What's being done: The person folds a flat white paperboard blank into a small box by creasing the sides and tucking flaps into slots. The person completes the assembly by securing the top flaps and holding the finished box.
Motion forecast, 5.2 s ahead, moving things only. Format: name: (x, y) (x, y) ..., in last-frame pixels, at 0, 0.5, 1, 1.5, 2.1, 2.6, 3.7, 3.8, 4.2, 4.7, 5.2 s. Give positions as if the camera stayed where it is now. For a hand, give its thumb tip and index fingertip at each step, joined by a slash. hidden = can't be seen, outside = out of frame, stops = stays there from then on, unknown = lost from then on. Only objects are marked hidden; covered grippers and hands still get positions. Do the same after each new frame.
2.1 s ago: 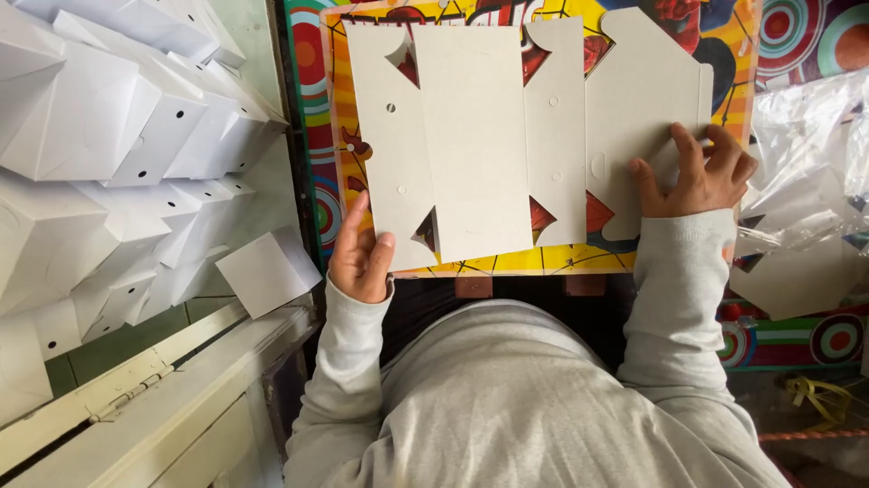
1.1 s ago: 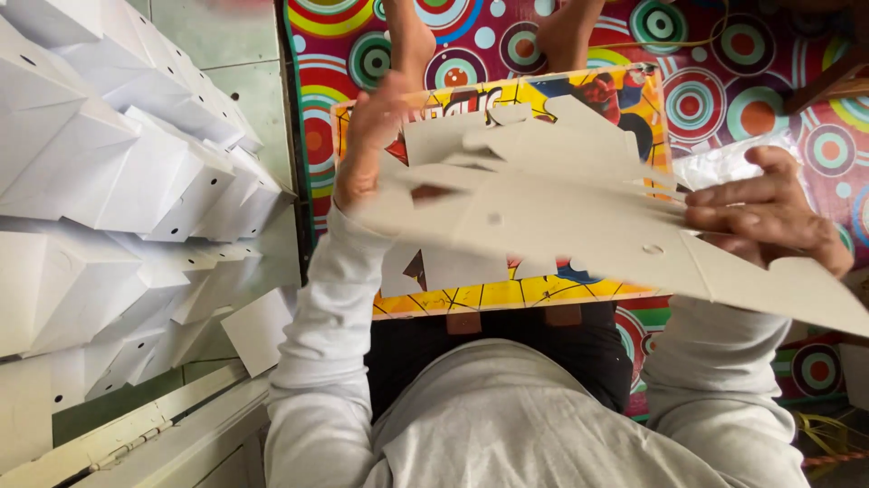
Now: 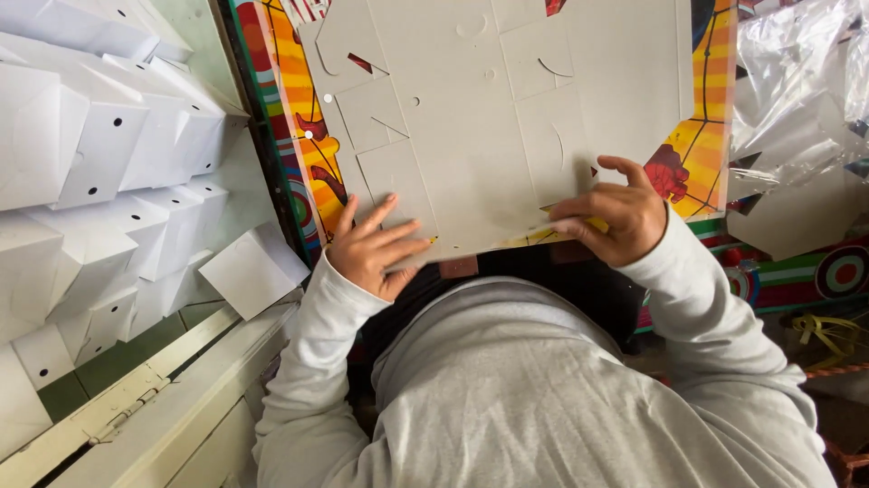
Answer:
white die-cut paperboard box blank: (455, 102) (450, 69) (450, 80) (449, 84) (451, 78) (460, 98) (455, 85) (454, 84) (458, 86) (457, 103) (464, 128)
left hand: (420, 263)/(426, 247) (413, 236)/(415, 227) (415, 249)/(419, 239) (420, 258)/(424, 243) (437, 288)/(426, 234) (407, 260)/(422, 246) (492, 284)/(480, 205) (491, 283)/(475, 204) (449, 284)/(414, 202) (317, 243)/(320, 189) (435, 192)/(460, 177)
right hand: (554, 226)/(556, 213) (541, 213)/(551, 198) (532, 239)/(540, 214) (525, 245)/(535, 210) (527, 223)/(534, 212) (540, 240)/(542, 240) (486, 269)/(474, 214) (489, 270)/(476, 211) (532, 251)/(525, 202) (544, 253)/(544, 254) (572, 272)/(567, 277)

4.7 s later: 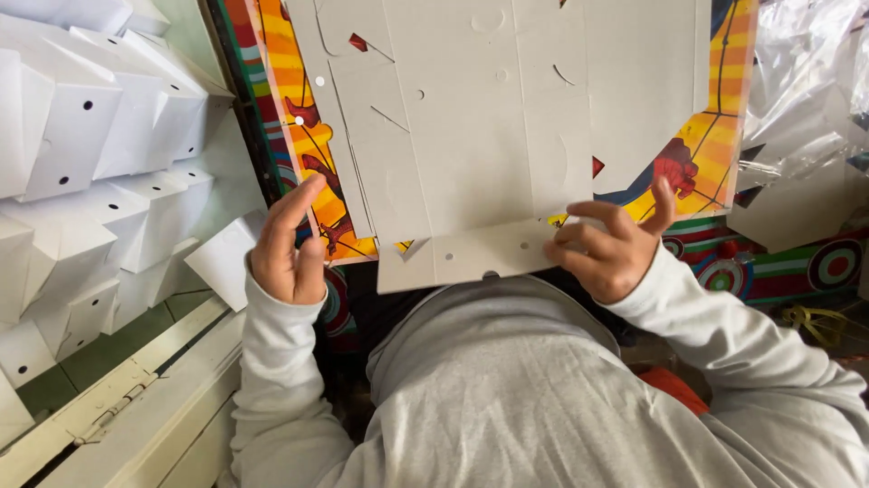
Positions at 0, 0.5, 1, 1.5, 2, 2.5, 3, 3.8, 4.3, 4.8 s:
white die-cut paperboard box blank: (459, 95) (466, 122) (458, 75) (477, 50) (457, 45) (461, 50) (476, 28) (495, 150) (506, 46) (502, 15)
left hand: (310, 246)/(312, 188) (434, 188)/(460, 172) (523, 52)/(562, 14) (382, 109)/(374, 137) (400, 146)/(380, 96) (464, 214)/(439, 140) (454, 212)/(410, 145) (415, 159)/(435, 135) (393, 91)/(418, 82) (423, 104)/(376, 138)
right hand: (547, 257)/(546, 257) (577, 279)/(571, 282) (608, 13)/(591, 25) unknown

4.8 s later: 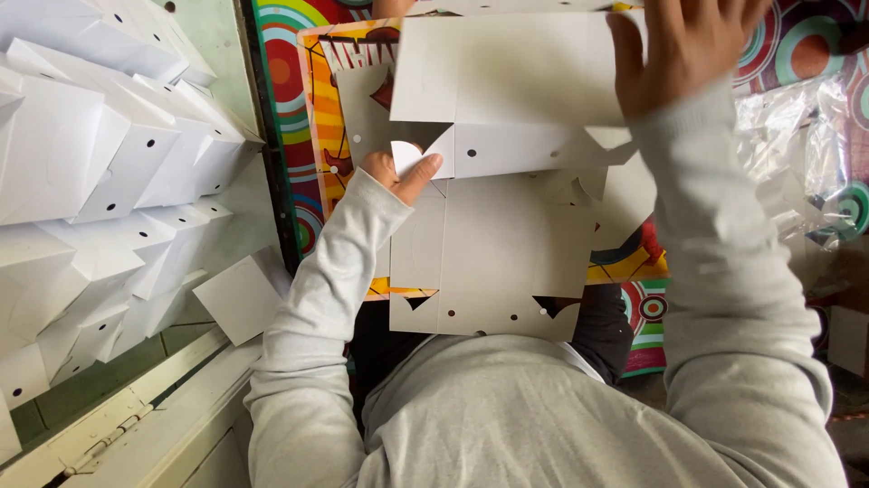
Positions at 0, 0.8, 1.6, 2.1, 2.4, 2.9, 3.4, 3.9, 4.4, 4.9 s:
white die-cut paperboard box blank: (509, 95) (489, 90) (504, 56) (530, 64) (501, 103) (464, 116) (479, 134) stops
left hand: (439, 159)/(395, 185) (423, 168)/(382, 121) (503, 86)/(483, 76) (494, 211)/(395, 140) (475, 206)/(456, 193) (425, 191)/(398, 181) (457, 260)/(462, 257) (475, 263)/(471, 264) (501, 256)/(467, 207) (476, 262)/(450, 190)

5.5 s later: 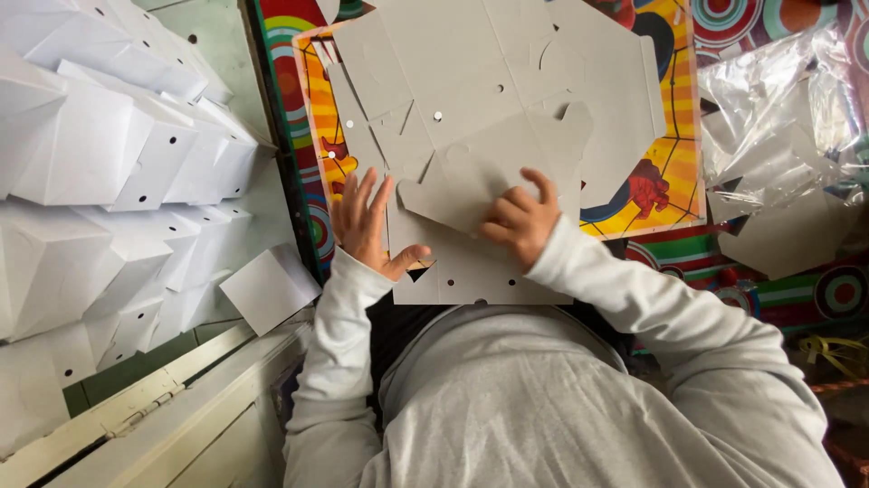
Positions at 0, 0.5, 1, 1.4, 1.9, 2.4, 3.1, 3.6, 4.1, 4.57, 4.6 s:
white die-cut paperboard box blank: (468, 108) (460, 149) (463, 160) (463, 157) (460, 159) (467, 156) (455, 140) (456, 139) (455, 140) (509, 142) (511, 140)
left hand: (437, 254)/(387, 180) (449, 226)/(460, 218) (471, 258)/(477, 227) (537, 264)/(530, 212) (519, 278)/(530, 208) (469, 259)/(466, 212) (461, 226)/(466, 209) (480, 217)/(482, 189) (471, 234)/(467, 188) (430, 259)/(439, 219) (432, 256)/(441, 219)
right hand: (481, 223)/(492, 233) (570, 231)/(562, 218) (547, 209)/(563, 171) (541, 203)/(574, 141) (578, 207)/(625, 154) (618, 153)/(633, 124) (511, 200)/(498, 183) (499, 183)/(497, 180) (510, 182)/(503, 169) (530, 187)/(536, 132) (534, 185)/(539, 135)

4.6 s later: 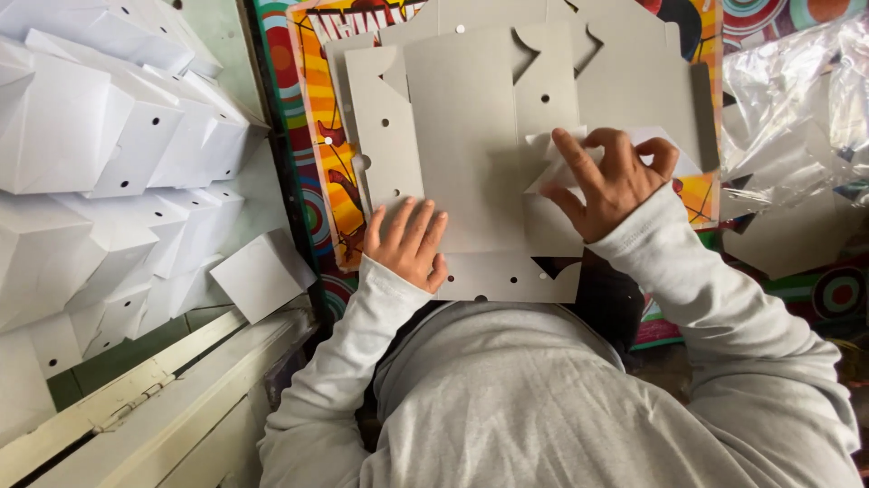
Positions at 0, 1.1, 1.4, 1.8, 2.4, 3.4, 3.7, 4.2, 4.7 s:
white die-cut paperboard box blank: (523, 136) (519, 111) (517, 110) (519, 114) (540, 116) (545, 92) (553, 92) (556, 95) (560, 90)
left hand: (434, 253)/(445, 216) (446, 188)/(424, 138) (463, 190)/(466, 170) (453, 190)/(460, 155) (374, 215)/(409, 189) (448, 210)/(443, 208) (449, 195)/(414, 160) (453, 200)/(413, 155) (449, 215)/(393, 148)
right hand: (544, 185)/(553, 133) (497, 177)/(506, 150) (492, 180)/(493, 177) (504, 222)/(503, 171) (568, 150)/(570, 111) (465, 215)/(472, 197) (465, 187)/(481, 190) (466, 184)/(483, 187) (454, 205)/(459, 160)

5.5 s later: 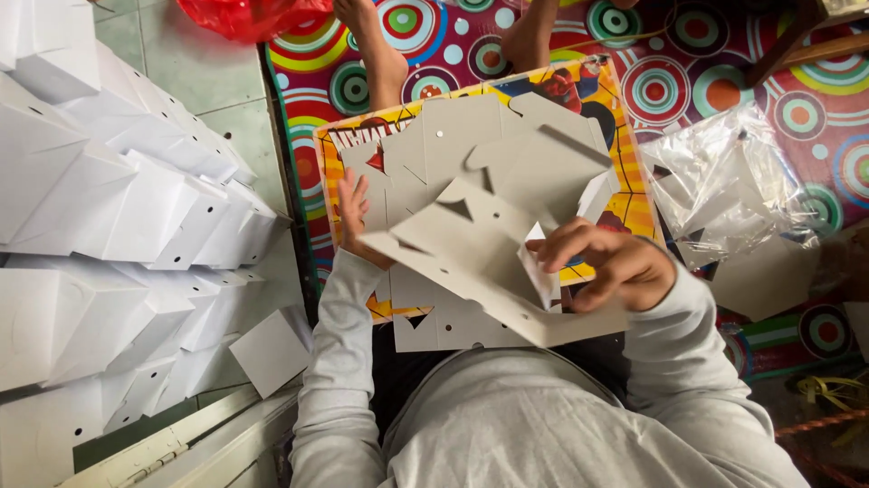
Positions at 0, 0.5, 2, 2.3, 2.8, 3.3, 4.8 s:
white die-cut paperboard box blank: (509, 224) (481, 189) (426, 241) (426, 238) (425, 242) (439, 231) (458, 206)
left hand: (394, 239)/(351, 188) (384, 223)/(387, 219) (504, 276)/(494, 268) (516, 271)/(497, 254) (503, 267)/(491, 243) (449, 307)/(466, 251) (484, 264)/(495, 229)
right hand: (596, 303)/(580, 322) (601, 192)/(603, 182) (527, 259)/(548, 249) (518, 258)/(541, 209) (523, 267)/(539, 228) (543, 232)/(554, 221) (524, 235)/(511, 231)

